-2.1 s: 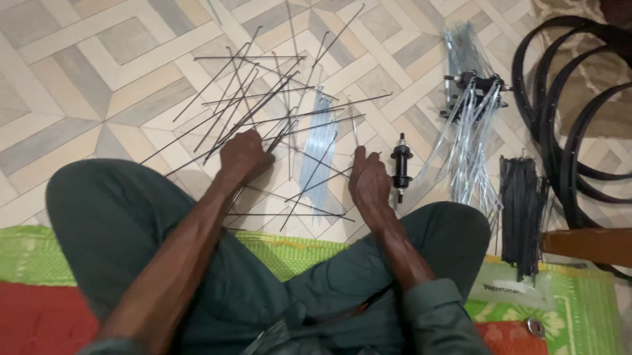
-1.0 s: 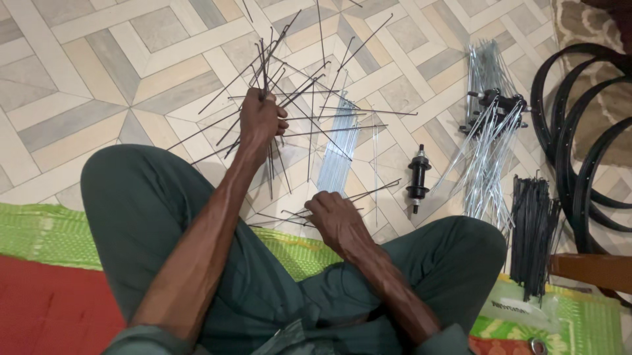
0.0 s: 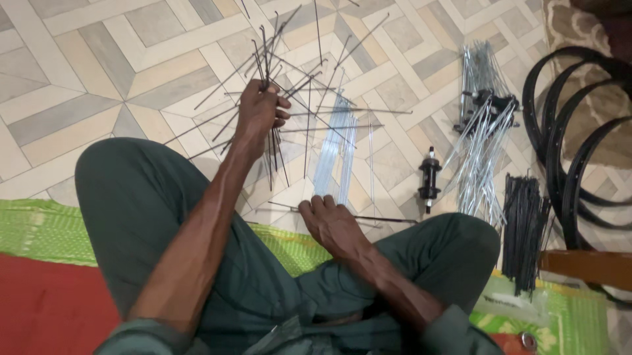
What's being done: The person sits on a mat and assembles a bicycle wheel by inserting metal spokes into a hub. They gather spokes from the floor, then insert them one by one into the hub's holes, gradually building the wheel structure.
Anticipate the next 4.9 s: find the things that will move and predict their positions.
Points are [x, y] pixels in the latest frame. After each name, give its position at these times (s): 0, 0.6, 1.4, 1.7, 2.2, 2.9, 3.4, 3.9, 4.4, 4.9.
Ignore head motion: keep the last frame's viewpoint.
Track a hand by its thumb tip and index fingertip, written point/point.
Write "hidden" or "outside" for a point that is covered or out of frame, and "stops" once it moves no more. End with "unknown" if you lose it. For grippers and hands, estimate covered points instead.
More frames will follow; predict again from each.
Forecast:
bunch of black spokes: [269, 108] [265, 107] [311, 153] [310, 138] [283, 111] [299, 127] [303, 140] [524, 226] [524, 241] hidden
small bunch of black spokes: [341, 215] [385, 144] [324, 135] hidden hidden hidden hidden hidden hidden hidden
bunch of black spokes: [237, 106] [237, 106] [237, 106] [237, 106] [237, 106] [237, 106] [237, 106] [237, 106] [237, 106] [271, 84]
left hand: [271, 89]/[277, 92] [265, 89]/[273, 89] [310, 110]/[334, 133] [331, 120]/[334, 137] [313, 95]/[307, 100] [343, 141]/[326, 151] [334, 129]/[328, 151] [317, 116]/[316, 112] [260, 91]/[247, 83] [306, 160]/[276, 102]
right hand: [311, 218]/[311, 212] [382, 155]/[376, 145] [331, 131]/[350, 110] [364, 146]/[377, 108] [315, 160]/[307, 134] [296, 183]/[292, 165] [294, 187]/[292, 172] [515, 221]/[514, 214] [526, 252]/[542, 252] [415, 131]/[409, 120]

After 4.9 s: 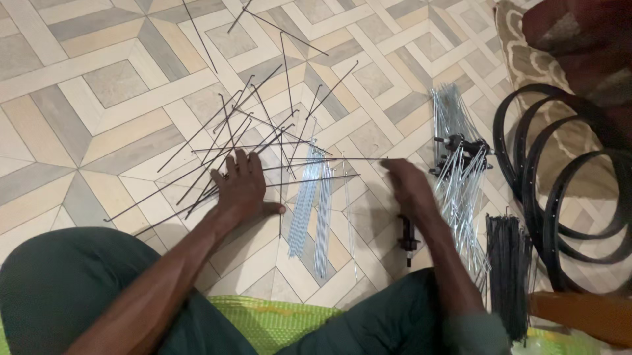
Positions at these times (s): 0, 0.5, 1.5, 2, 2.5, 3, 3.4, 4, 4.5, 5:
bunch of black spokes: [232, 160] [217, 158] [249, 160] [243, 160] [253, 180] [241, 202] [253, 245] [296, 262] [266, 229] [254, 194]
left hand: [285, 210]/[252, 155] [263, 174]/[211, 135] [237, 177]/[234, 171] [242, 171]/[232, 158] [266, 179]/[255, 179] [265, 149]/[258, 173] [251, 151]/[257, 167] [215, 130]/[223, 138] [231, 130]/[264, 149] [277, 144]/[284, 160]
right hand: [390, 173]/[383, 162] [380, 175]/[367, 160] [312, 190]/[309, 179] [301, 216]/[285, 191] [244, 200]/[261, 182] [252, 218]/[249, 218] [274, 275]/[263, 275] [311, 282]/[301, 286] [275, 235]/[265, 236] [263, 205]/[258, 210]

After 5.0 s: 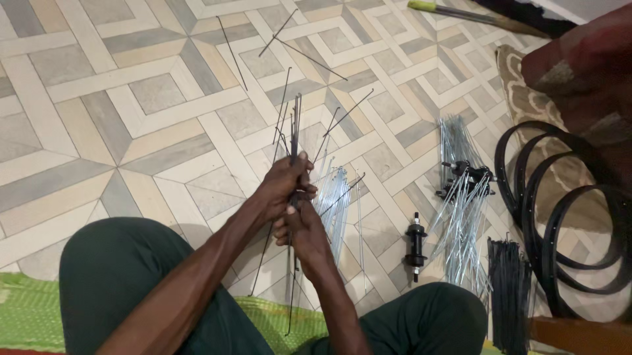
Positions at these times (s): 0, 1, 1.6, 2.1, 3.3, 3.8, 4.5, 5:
bunch of black spokes: [293, 192] [127, 66] [260, 123] [262, 129] [264, 154] [266, 154] [234, 141] [233, 136]
left hand: [305, 151]/[309, 167] [114, 35]/[156, 56] [282, 122]/[273, 133] [291, 116]/[275, 137] [283, 118]/[271, 160] [290, 127]/[272, 162] [251, 93]/[242, 137] [249, 98]/[240, 140]
right hand: [290, 206]/[283, 211] [303, 239]/[303, 241] [280, 234]/[289, 221] [311, 186]/[308, 178] [287, 218]/[295, 201] [327, 211]/[331, 203] [305, 203]/[309, 188] [288, 192]/[302, 178]

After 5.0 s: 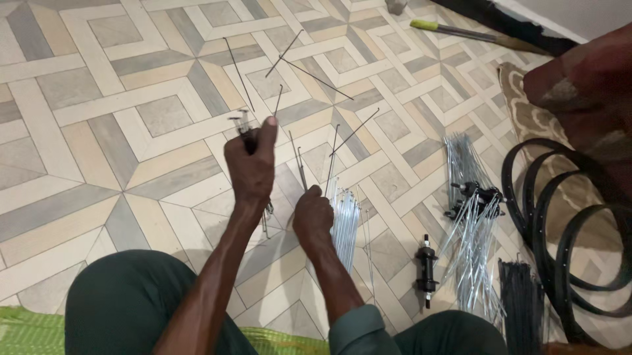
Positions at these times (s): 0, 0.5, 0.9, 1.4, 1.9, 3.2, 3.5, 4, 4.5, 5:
bunch of black spokes: [254, 163] [275, 167] [252, 167] [242, 157] [258, 158] [244, 157] [244, 158] [229, 153] [241, 153] [259, 153]
left hand: [270, 125]/[261, 165] [307, 141]/[293, 160] [246, 123]/[259, 162] [240, 113]/[254, 153] [281, 129]/[277, 143] [248, 131]/[256, 166] [245, 130]/[255, 162] [224, 113]/[243, 148] [236, 101]/[249, 148] [266, 121]/[263, 160]
right hand: [301, 213]/[315, 198] [286, 210]/[286, 201] [336, 142]/[349, 134] [301, 155]/[308, 145] [281, 169]/[277, 157] [275, 69]/[282, 65] [239, 86]/[261, 76] [271, 155]/[275, 153] [311, 213]/[308, 221] [313, 236]/[319, 228]

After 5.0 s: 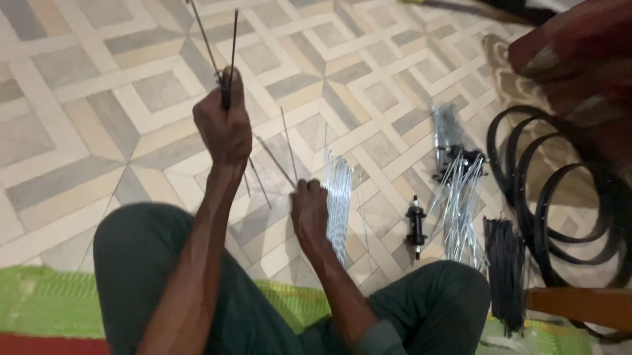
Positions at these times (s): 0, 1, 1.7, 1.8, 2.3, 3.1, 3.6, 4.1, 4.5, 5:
bunch of black spokes: [229, 108] [250, 121] [265, 131] [269, 132] [276, 143] [302, 161] [300, 171] [270, 172] [419, 189] [499, 268]
left hand: [232, 75]/[234, 117] [280, 95]/[265, 125] [290, 109]/[293, 125] [292, 113]/[298, 121] [308, 126]/[297, 143] [337, 152]/[324, 165] [337, 157]/[310, 182] [265, 116]/[265, 147] [323, 154]/[324, 158] [295, 180]/[294, 183]
right hand: [294, 198]/[299, 190] [307, 163]/[306, 158] [307, 257]/[309, 234] [310, 268]/[315, 242] [314, 227]/[315, 217] [281, 189]/[285, 172] [285, 196]/[287, 189] [275, 217]/[276, 209] [415, 229]/[400, 221] [502, 281]/[508, 289]

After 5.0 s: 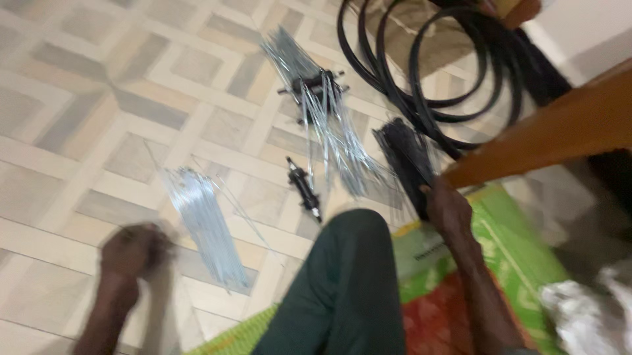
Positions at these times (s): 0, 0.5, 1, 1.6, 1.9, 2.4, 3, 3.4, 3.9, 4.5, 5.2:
black bicycle hub: [303, 188] [303, 188] [291, 196] [282, 216] [251, 223] [235, 245] [172, 235] [149, 227] [147, 226] [154, 224] [161, 214]
bunch of silver spokes: [208, 227] [208, 227] [208, 227] [208, 227] [208, 227] [208, 227] [208, 227] [185, 230] [197, 232] [197, 215] [194, 240]
left hand: [151, 228]/[157, 229] [210, 263]/[213, 262] [316, 305]/[282, 284] [295, 326]/[272, 289] [287, 306]/[272, 285] [227, 253]/[235, 255] [165, 221]/[170, 228] [145, 220]/[139, 226] [149, 225]/[138, 228] [151, 225]/[141, 228] [158, 222]/[148, 225]
right hand: [425, 189]/[435, 192] [377, 183]/[380, 172] [269, 235]/[277, 215] [268, 236]/[272, 229] [237, 249]/[240, 241] [229, 273]/[227, 261] [189, 264]/[192, 238] [164, 245]/[192, 216] [190, 227]/[202, 200] [188, 209]/[187, 208] [184, 236]/[185, 227]

